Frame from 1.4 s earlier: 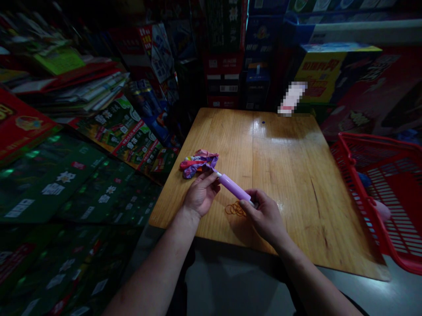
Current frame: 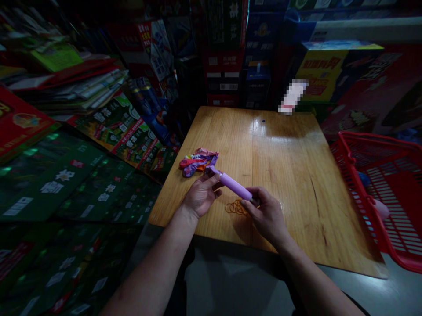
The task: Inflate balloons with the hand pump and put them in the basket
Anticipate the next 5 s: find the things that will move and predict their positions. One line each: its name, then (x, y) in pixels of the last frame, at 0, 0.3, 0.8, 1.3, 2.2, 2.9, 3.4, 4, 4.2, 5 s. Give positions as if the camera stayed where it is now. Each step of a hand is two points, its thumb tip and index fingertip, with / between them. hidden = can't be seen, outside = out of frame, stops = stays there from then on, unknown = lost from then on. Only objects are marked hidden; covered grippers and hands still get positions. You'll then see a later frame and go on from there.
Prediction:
purple hand pump: (236, 187) (237, 187) (235, 186) (216, 170) (240, 183) (241, 182) (238, 182) (225, 174) (232, 178) (240, 184)
purple balloon: (210, 171) (211, 172) (211, 169) (190, 162) (198, 173) (198, 173) (198, 169) (184, 167) (190, 169) (198, 171)
left hand: (220, 176)/(218, 173) (221, 179)/(220, 172) (221, 174)/(223, 170) (200, 163)/(202, 159) (222, 176)/(224, 171) (222, 177)/(223, 171) (219, 174)/(222, 169) (208, 168)/(211, 163) (211, 172)/(214, 165) (221, 176)/(225, 171)
right hand: (244, 201)/(245, 193) (244, 200)/(245, 193) (243, 200)/(245, 192) (271, 185)/(266, 186) (266, 191)/(261, 191) (269, 192)/(265, 188) (265, 192)/(262, 188) (276, 190)/(274, 185) (274, 192)/(271, 187) (268, 194)/(265, 189)

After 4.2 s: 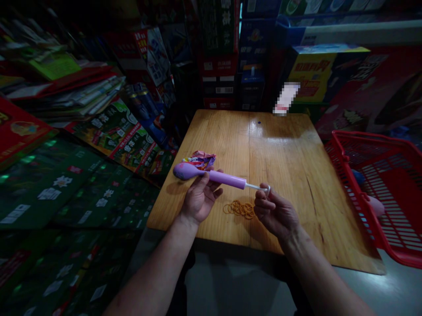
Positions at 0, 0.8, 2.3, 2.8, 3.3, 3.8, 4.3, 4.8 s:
purple hand pump: (228, 179) (236, 185) (235, 183) (237, 184) (239, 186) (237, 185) stops
left hand: (207, 173)/(210, 167) (217, 177)/(221, 173) (213, 175)/(217, 170) (217, 177)/(220, 172) (220, 181)/(223, 176) (218, 178)/(221, 174) (217, 179)/(221, 173) (214, 178)/(217, 171)

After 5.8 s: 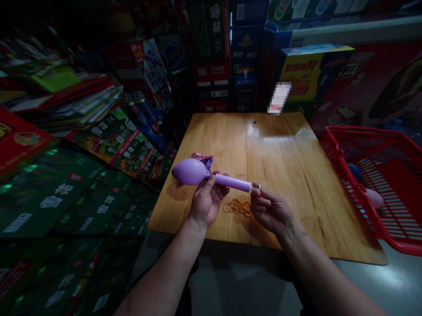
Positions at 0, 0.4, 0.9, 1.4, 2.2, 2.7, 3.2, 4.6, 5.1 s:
purple hand pump: (233, 183) (229, 181) (228, 180) (224, 178) (231, 184) (231, 184) (227, 182) (225, 180) (230, 184)
purple balloon: (189, 171) (183, 171) (182, 171) (178, 170) (188, 171) (186, 171) (183, 172) (182, 166) (185, 169)
left hand: (214, 177)/(218, 173) (207, 175)/(211, 169) (207, 174)/(211, 170) (205, 174)/(209, 170) (212, 177)/(216, 174) (212, 178)/(216, 174) (208, 176)/(211, 172) (205, 173)/(209, 170) (209, 176)/(213, 173)
right hand: (259, 190)/(257, 185) (265, 189)/(262, 185) (267, 189)/(264, 184) (269, 189)/(266, 184) (259, 191)/(256, 186) (257, 192)/(253, 188) (263, 189)/(261, 185) (263, 187)/(259, 184) (260, 191)/(255, 186)

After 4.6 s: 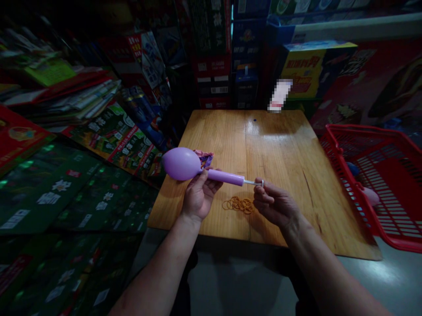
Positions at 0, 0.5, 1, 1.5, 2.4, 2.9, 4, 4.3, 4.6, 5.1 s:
purple balloon: (181, 163) (184, 166) (184, 166) (187, 166) (178, 162) (185, 164) (179, 166) (170, 168) (180, 164) (180, 164)
right hand: (263, 185)/(259, 181) (260, 188)/(255, 184) (256, 189)/(252, 184) (258, 188)/(256, 185) (262, 186)/(260, 182) (258, 188)/(255, 184) (257, 189)/(254, 184) (261, 187)/(258, 183) (257, 188)/(254, 184) (254, 189)/(251, 185)

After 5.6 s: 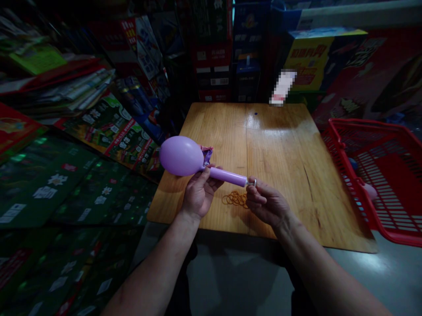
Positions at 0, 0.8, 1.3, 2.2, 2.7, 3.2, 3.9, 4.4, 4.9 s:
purple hand pump: (228, 176) (217, 171) (222, 174) (225, 178) (228, 179) (226, 181) (231, 165) (252, 194) (252, 194)
purple balloon: (181, 156) (169, 153) (173, 155) (177, 155) (180, 159) (177, 155) (155, 156) (159, 155) (155, 210)
left hand: (209, 170)/(212, 167) (198, 164)/(202, 161) (202, 166)/(206, 163) (203, 168)/(207, 164) (213, 171)/(216, 169) (205, 170)/(208, 166) (187, 162)/(191, 160) (187, 165)/(191, 163) (191, 226)/(194, 223)
right hand: (254, 185)/(251, 181) (264, 180)/(261, 176) (261, 181)/(258, 177) (254, 184)/(251, 181) (242, 182)/(239, 185) (240, 182)/(238, 187) (236, 170)/(242, 166) (219, 177)/(223, 172) (208, 249)/(208, 248)

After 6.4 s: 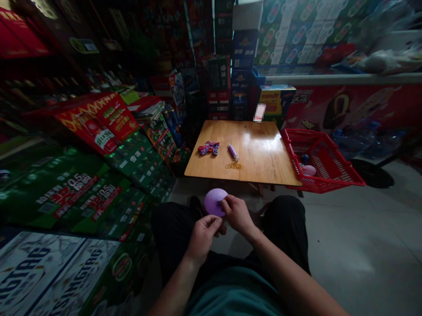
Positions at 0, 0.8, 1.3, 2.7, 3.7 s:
purple balloon: (216, 202) (211, 207) (206, 199) (227, 187) (226, 181)
left hand: (221, 218)/(225, 221) (213, 196)/(216, 195) (207, 186)/(208, 187) (226, 168)/(226, 170) (224, 166)/(222, 165)
right hand: (222, 200)/(223, 209) (216, 193)/(218, 200) (227, 167)/(227, 168) (226, 165)/(230, 172) (226, 168)/(228, 172)

